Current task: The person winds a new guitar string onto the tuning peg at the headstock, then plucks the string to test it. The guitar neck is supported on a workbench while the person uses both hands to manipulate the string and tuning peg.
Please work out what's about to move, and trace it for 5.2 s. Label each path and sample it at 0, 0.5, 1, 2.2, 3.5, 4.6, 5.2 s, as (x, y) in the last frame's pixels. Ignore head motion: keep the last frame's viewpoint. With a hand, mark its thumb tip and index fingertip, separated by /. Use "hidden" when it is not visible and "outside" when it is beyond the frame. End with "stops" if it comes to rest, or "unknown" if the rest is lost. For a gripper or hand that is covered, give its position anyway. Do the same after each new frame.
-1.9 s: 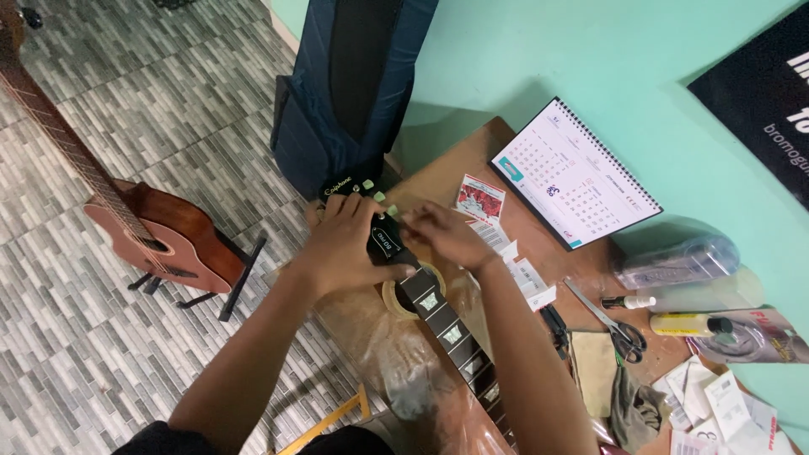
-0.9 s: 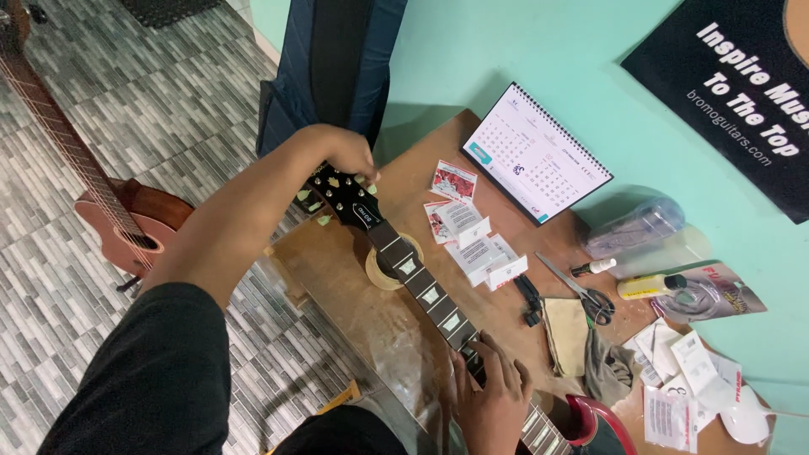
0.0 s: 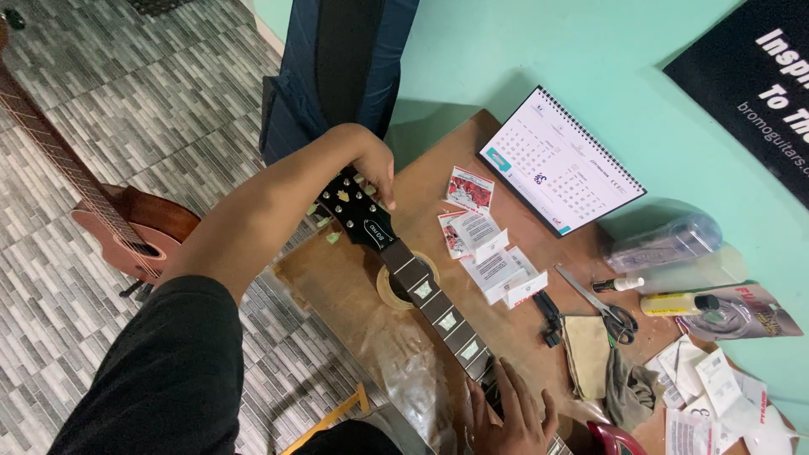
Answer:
left hand: (393, 212)/(373, 203) (391, 211)/(390, 192) (390, 213)/(374, 198) (394, 216)/(377, 194) (396, 205)/(385, 203) (393, 211)/(382, 191) (402, 215)/(376, 205)

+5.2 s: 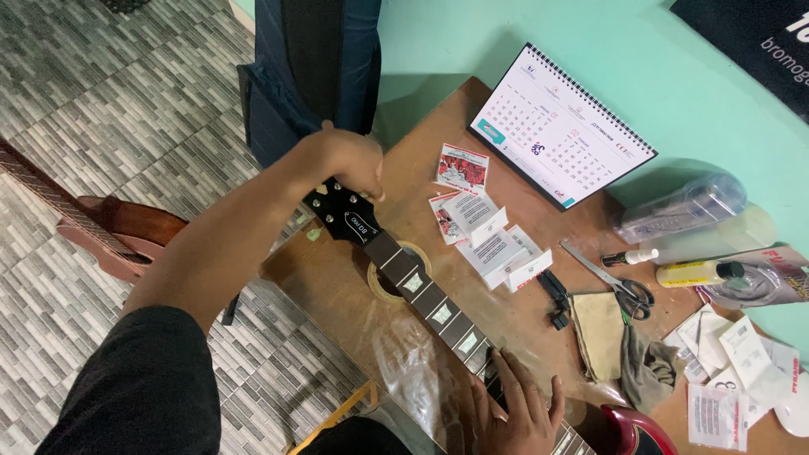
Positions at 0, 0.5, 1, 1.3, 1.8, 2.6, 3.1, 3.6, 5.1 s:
left hand: (385, 201)/(355, 192) (375, 189)/(362, 189) (358, 177)/(373, 165) (380, 198)/(356, 174) (380, 184)/(359, 192) (377, 190)/(367, 197) (376, 192)/(358, 194) (377, 196)/(361, 193) (380, 207)/(358, 178)

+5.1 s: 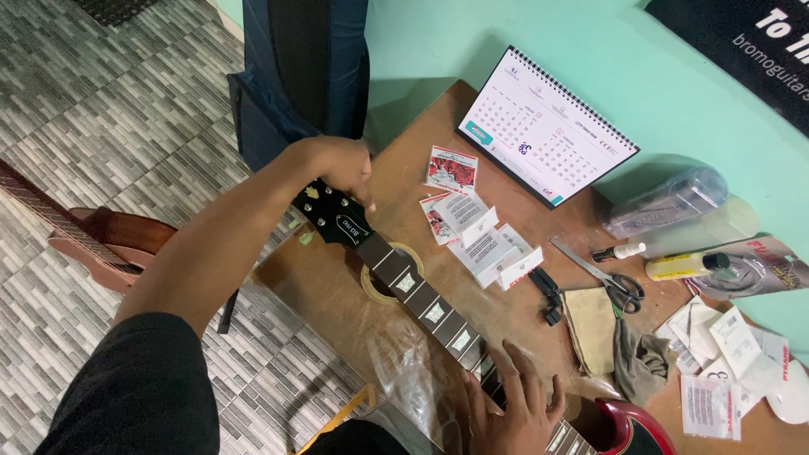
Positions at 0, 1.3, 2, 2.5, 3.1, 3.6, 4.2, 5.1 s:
left hand: (372, 212)/(349, 184) (381, 201)/(363, 204) (369, 191)/(363, 203) (370, 208)/(342, 192) (366, 211)/(342, 187) (372, 209)/(344, 186) (366, 207)/(358, 198) (369, 215)/(345, 193)
right hand: (467, 372)/(491, 349) (425, 340)/(438, 304) (415, 327)/(432, 292) (415, 331)/(435, 293) (424, 340)/(433, 309) (431, 352)/(439, 323) (439, 358)/(446, 324) (439, 359)/(451, 327)

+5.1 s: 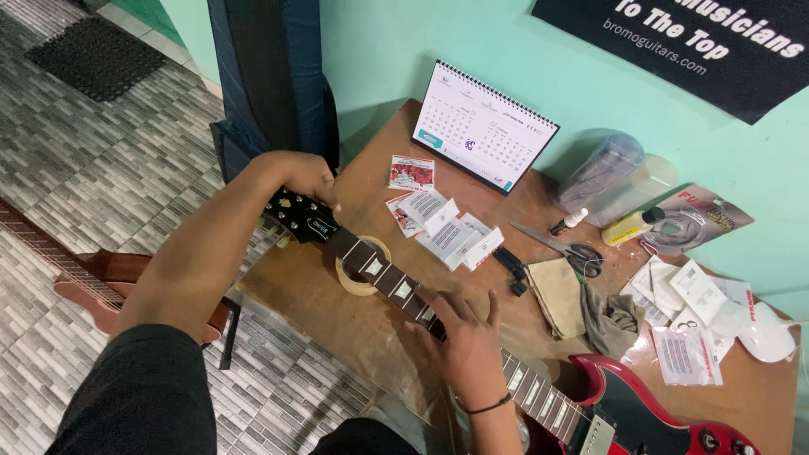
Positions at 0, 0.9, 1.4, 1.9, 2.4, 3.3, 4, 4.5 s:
thin metal guitar string: (408, 288) (407, 286) (408, 286) (407, 284) (409, 286) (412, 289) (436, 311) (434, 308)
left hand: (341, 213)/(316, 195) (335, 195)/(330, 201) (332, 195)/(328, 199) (337, 208)/(322, 188) (336, 200)/(333, 206) (342, 208)/(314, 198) (340, 202)/(321, 202) (352, 188)/(313, 188)
right hand: (413, 323)/(420, 294) (416, 328)/(429, 296) (416, 326)/(429, 302) (416, 324)/(427, 299) (419, 324)/(424, 303) (420, 329)/(435, 301) (474, 331)/(480, 331) (473, 318)/(477, 320)

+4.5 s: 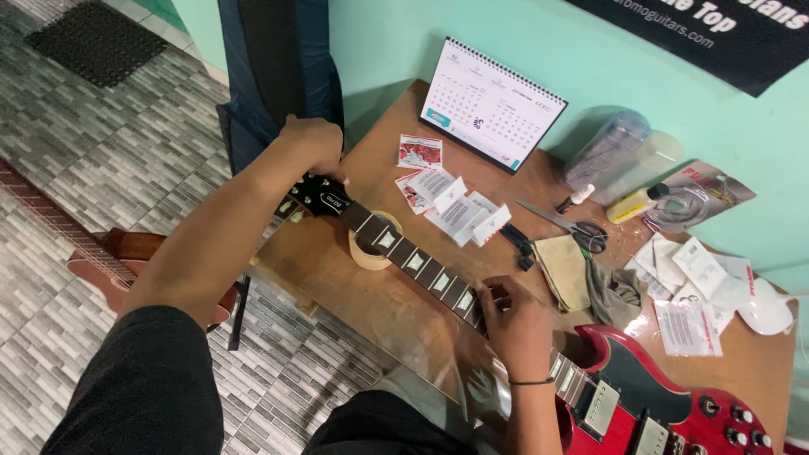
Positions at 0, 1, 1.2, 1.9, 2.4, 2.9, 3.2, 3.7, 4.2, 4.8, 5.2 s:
thin metal guitar string: (445, 278) (378, 228) (378, 228) (418, 257) (434, 269) (419, 258) (418, 258) (426, 261) stops
left hand: (363, 164)/(324, 164) (331, 174)/(328, 183) (327, 190)/(331, 190) (358, 195)/(344, 200) (353, 192)/(342, 201) (345, 191)/(338, 187) (345, 167)/(338, 177) (349, 180)/(341, 181) (345, 175)/(340, 183) (352, 170)/(345, 184) (350, 184)/(331, 160)
right hand: (484, 287)/(487, 289) (373, 227)/(369, 218) (371, 224)/(369, 216) (446, 275)/(452, 274) (488, 306)/(491, 305) (444, 285)/(448, 270) (445, 303)/(456, 282) (474, 315)/(487, 310) (476, 317)/(489, 297) (476, 318)/(487, 306) (477, 320)/(492, 307)

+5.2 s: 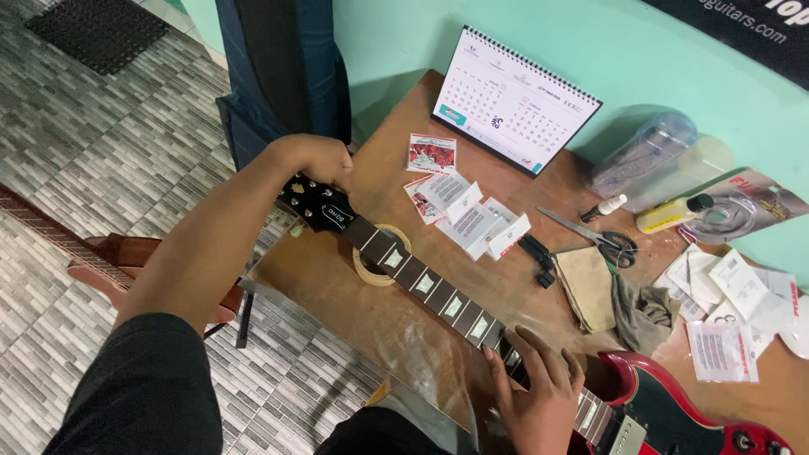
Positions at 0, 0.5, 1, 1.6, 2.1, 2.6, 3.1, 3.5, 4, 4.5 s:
thin metal guitar string: (439, 288) (449, 295) (441, 296) (442, 293) (444, 290) (444, 291) (443, 291) (442, 291) (448, 299) (452, 303)
left hand: (353, 193)/(332, 169) (357, 196)/(336, 189) (353, 188)/(343, 192) (350, 184)/(347, 191) (359, 181)/(350, 196) (352, 198)/(332, 178) (354, 185)/(344, 193) (358, 195)/(330, 187) (344, 178)/(331, 179) (318, 188)/(318, 181)
right hand: (489, 353)/(506, 338) (488, 364)/(505, 334) (443, 322)/(457, 293) (444, 319)/(452, 293) (444, 318)/(454, 286) (444, 317)/(455, 286) (443, 318)/(454, 294) (445, 327)/(466, 296) (485, 362)/(507, 343) (499, 377)/(516, 360)

